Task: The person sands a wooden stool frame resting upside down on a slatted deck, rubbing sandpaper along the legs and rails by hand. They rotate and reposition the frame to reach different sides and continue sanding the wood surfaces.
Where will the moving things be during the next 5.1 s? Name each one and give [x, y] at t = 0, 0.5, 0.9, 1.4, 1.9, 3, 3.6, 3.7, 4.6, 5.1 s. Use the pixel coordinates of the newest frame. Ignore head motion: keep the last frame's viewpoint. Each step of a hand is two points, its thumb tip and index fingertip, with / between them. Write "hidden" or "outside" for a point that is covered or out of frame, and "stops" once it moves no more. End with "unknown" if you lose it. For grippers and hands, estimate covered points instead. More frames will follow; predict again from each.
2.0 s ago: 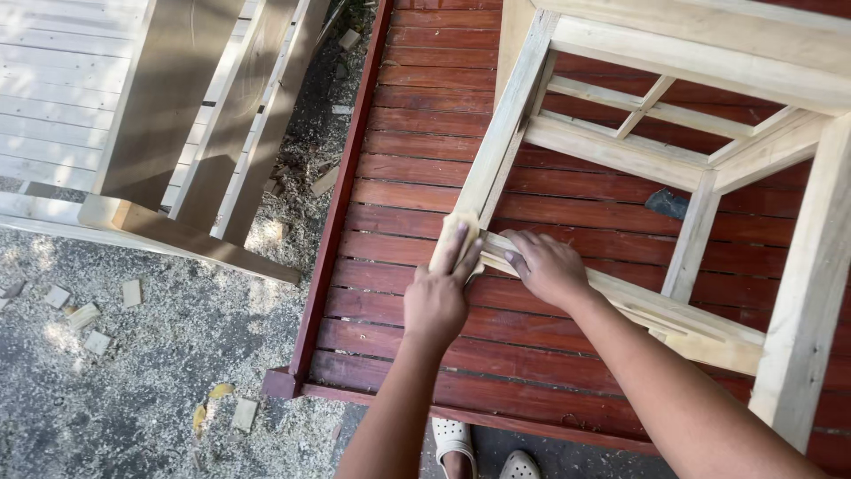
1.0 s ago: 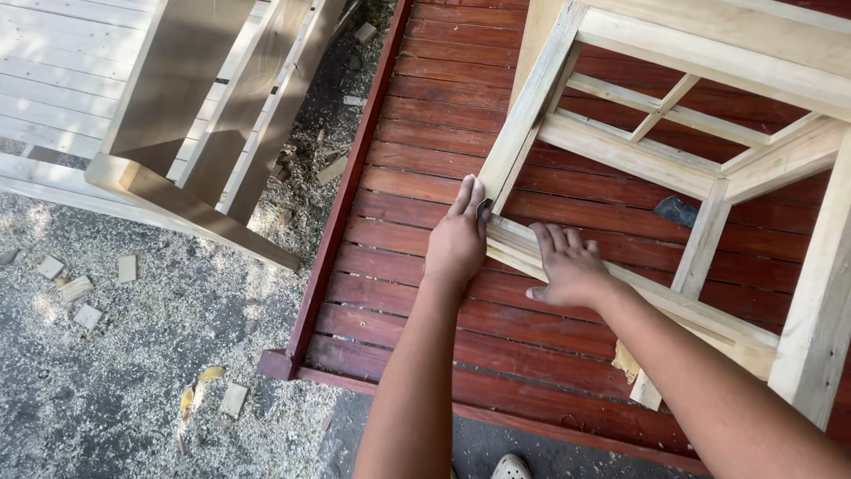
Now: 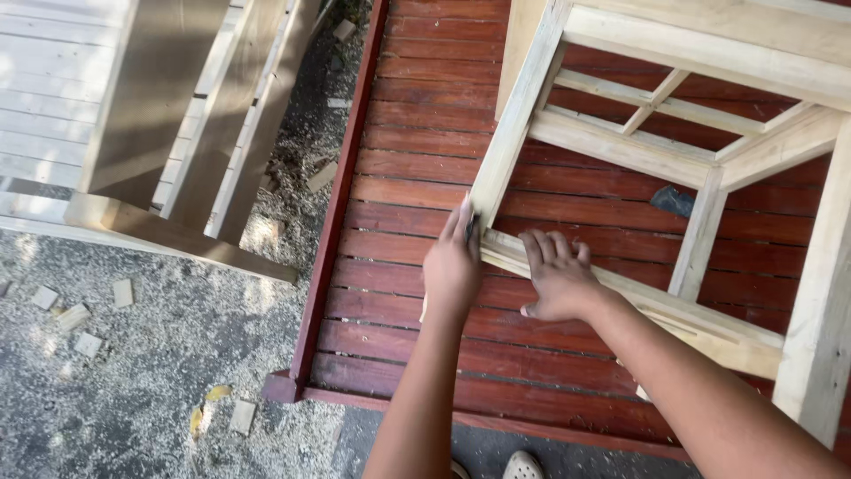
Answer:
sandpaper sheet with tan back and dark grit: [472, 221] [451, 259] [447, 251] [430, 294] [455, 234] [444, 261] [445, 244] [450, 245] [422, 254] [418, 272]
left hand: [474, 226]/[467, 201] [458, 255]/[448, 226] [452, 257]/[439, 242] [432, 306]/[423, 268] [463, 234]/[446, 206] [450, 261]/[436, 233] [456, 237]/[444, 223] [460, 239]/[440, 221] [471, 268]/[485, 218] [463, 292]/[474, 250]

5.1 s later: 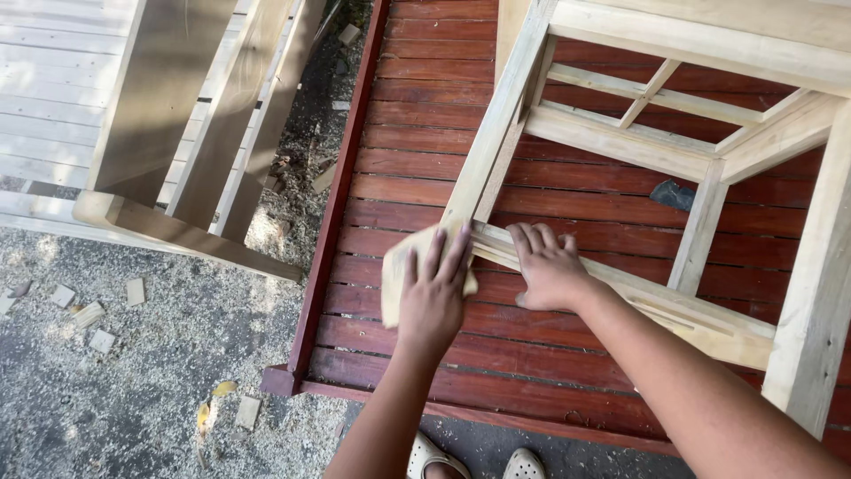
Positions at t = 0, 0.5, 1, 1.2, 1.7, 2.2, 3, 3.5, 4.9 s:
sandpaper sheet with tan back and dark grit: [412, 267] [403, 299] [407, 286] [419, 253] [411, 273] [404, 286] [431, 218] [420, 252] [483, 157]
left hand: [457, 287]/[468, 245] [448, 304]/[458, 261] [451, 296]/[460, 253] [463, 269]/[469, 233] [461, 287]/[462, 241] [452, 295]/[459, 251] [484, 233]/[488, 188] [472, 273]/[474, 231] [493, 196]/[498, 153]
right hand: [519, 302]/[512, 221] [517, 304]/[512, 221] [518, 302]/[510, 217] [518, 300]/[509, 214] [515, 297]/[506, 206] [514, 296]/[506, 203] [518, 301]/[507, 216] [510, 312]/[508, 230] [515, 324]/[510, 249]

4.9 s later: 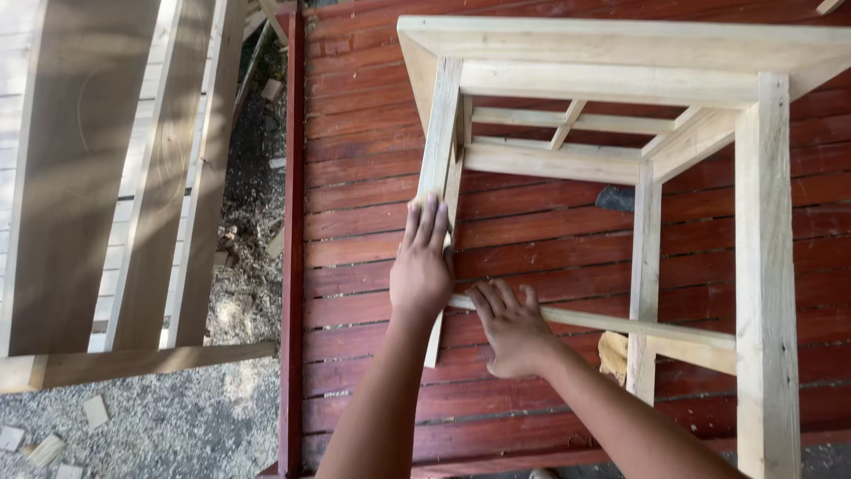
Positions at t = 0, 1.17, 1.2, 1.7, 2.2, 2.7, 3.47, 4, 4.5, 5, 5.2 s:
sandpaper sheet with tan back and dark grit: [427, 210] [424, 206] [425, 216] [422, 221] [435, 171] [425, 228] [414, 271] [418, 249] [418, 243] [427, 226] [412, 333]
left hand: [446, 245]/[441, 203] [432, 250]/[440, 209] [431, 257]/[440, 215] [428, 262]/[441, 210] [443, 204]/[452, 154] [439, 256]/[440, 217] [431, 296]/[432, 260] [429, 284]/[433, 246] [430, 276]/[435, 236] [439, 261]/[445, 213] [421, 374]/[430, 328]

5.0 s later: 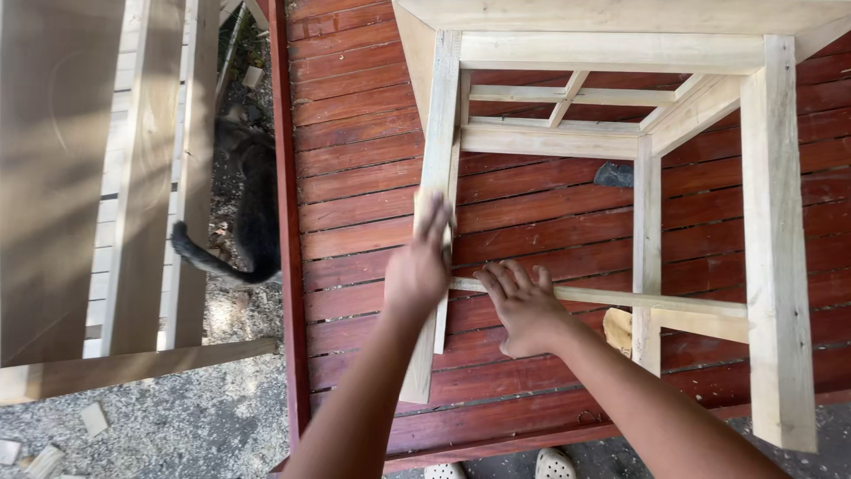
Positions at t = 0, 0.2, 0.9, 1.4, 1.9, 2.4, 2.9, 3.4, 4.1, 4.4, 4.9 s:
sandpaper sheet with tan back and dark grit: [429, 210] [419, 320] [417, 245] [421, 219] [425, 205] [430, 207] [428, 267] [415, 349] [405, 311] [410, 368] [394, 325]
left hand: [443, 246]/[447, 196] [431, 360]/[437, 314] [435, 276]/[434, 237] [441, 248]/[438, 210] [441, 232]/[441, 196] [449, 240]/[450, 198] [443, 306]/[446, 258] [431, 377]/[428, 328] [430, 343]/[419, 303] [423, 387]/[409, 351] [415, 334]/[394, 307]
right hand: [510, 348]/[483, 270] [510, 345]/[486, 268] [505, 335]/[484, 258] [505, 338]/[486, 261] [506, 340]/[488, 263] [505, 341]/[488, 262] [500, 341]/[486, 262] [507, 331]/[483, 253] [506, 320]/[480, 239] [504, 322]/[475, 238] [503, 319]/[470, 232]

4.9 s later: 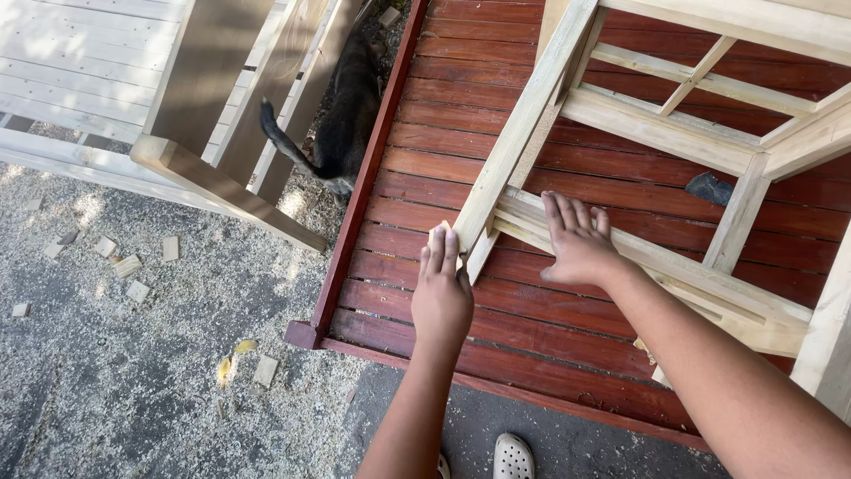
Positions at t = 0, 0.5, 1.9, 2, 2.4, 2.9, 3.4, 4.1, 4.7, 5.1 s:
sandpaper sheet with tan back and dark grit: [443, 239] [434, 242] [524, 309] [530, 295] [488, 283] [476, 307] [467, 312] [488, 275] [476, 292] [472, 293]
left hand: [459, 253]/[449, 225] [487, 249]/[494, 208] [527, 261]/[521, 265] [513, 231]/[504, 219] [477, 210]/[481, 206] [479, 213]/[483, 214] [475, 211]/[485, 214] stops
right hand: [544, 278]/[544, 186] [543, 280]/[541, 190] [538, 286]/[526, 279] [554, 269]/[536, 279] [483, 271]/[469, 254] [485, 285]/[472, 270] [479, 293]/[465, 280] [483, 272]/[471, 261] [478, 281]/[466, 266] [473, 278]/[464, 265]

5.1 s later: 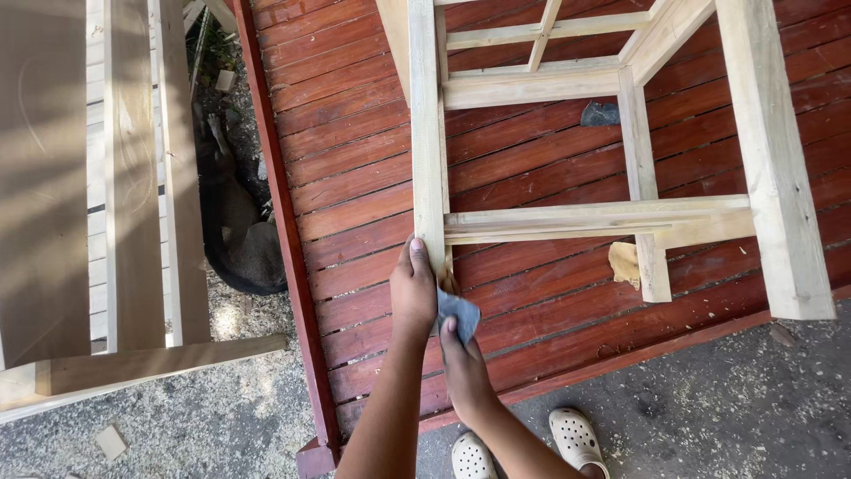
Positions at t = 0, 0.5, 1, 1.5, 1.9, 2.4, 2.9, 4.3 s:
sandpaper sheet with tan back and dark grit: [456, 318] [461, 273] [466, 235] [467, 227] [471, 240] [476, 251] [471, 300] [465, 339]
left hand: [414, 239]/[423, 233] [416, 232]/[425, 224] [424, 221]/[422, 212] [426, 225]/[425, 215] [425, 226]/[423, 217] [421, 231]/[424, 223] stops
right hand: [450, 306]/[433, 295] [454, 275]/[434, 267] [461, 255]/[437, 257] [468, 248]/[440, 249] [470, 254]/[442, 254] [479, 257]/[445, 255] [481, 276]/[449, 271] [481, 288]/[451, 282]

